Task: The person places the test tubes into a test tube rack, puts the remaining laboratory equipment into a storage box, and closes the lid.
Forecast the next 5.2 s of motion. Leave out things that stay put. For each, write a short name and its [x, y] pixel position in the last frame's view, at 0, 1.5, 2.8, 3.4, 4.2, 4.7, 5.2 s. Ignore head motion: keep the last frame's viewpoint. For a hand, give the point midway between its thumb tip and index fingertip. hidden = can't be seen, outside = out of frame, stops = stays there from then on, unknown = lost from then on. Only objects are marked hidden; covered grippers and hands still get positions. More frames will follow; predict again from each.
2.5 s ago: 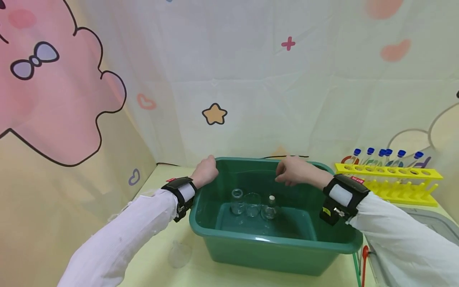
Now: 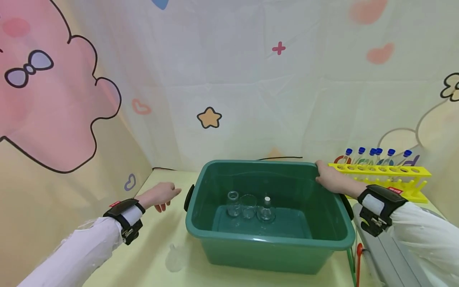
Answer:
clear plastic funnel: [176, 258] [176, 261] hidden [164, 193] [208, 169] [250, 169] [287, 186]
left hand: [185, 190] [187, 241] unknown

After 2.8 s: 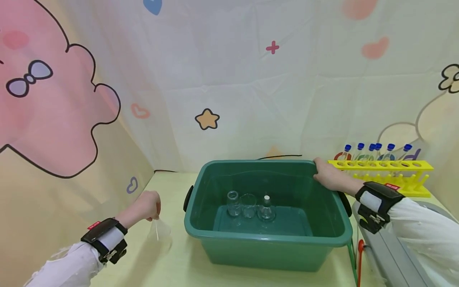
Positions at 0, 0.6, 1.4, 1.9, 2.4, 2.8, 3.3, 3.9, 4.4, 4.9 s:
clear plastic funnel: hidden [163, 194] [205, 170] [247, 168] [284, 185] [293, 196] [290, 206] [286, 211] stops

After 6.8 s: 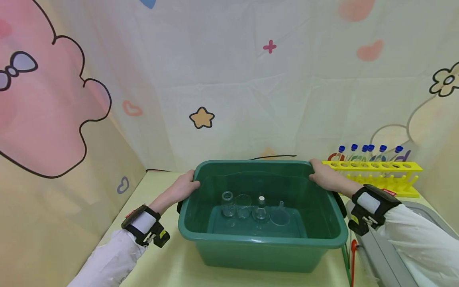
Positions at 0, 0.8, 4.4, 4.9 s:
metal tweezers: hidden hidden [347, 167] [284, 151]
right hand: [306, 168] [301, 170] [336, 159] [277, 148]

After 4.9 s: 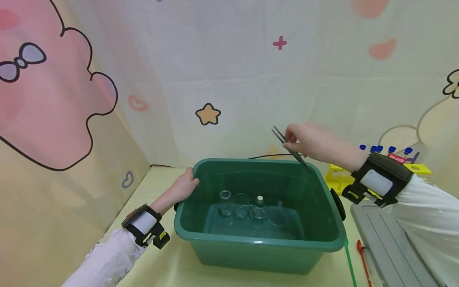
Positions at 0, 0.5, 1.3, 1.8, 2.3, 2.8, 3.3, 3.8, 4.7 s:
metal tweezers: [293, 150] [253, 196] hidden hidden hidden hidden hidden [244, 222] [244, 222]
right hand: [285, 147] [245, 191] [236, 210] [234, 211] [235, 211] [237, 215] [234, 210] [234, 192] [292, 129]

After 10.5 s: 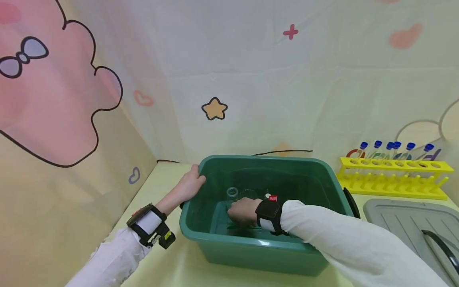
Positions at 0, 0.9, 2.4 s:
right hand: [245, 219] [242, 215] [261, 179]

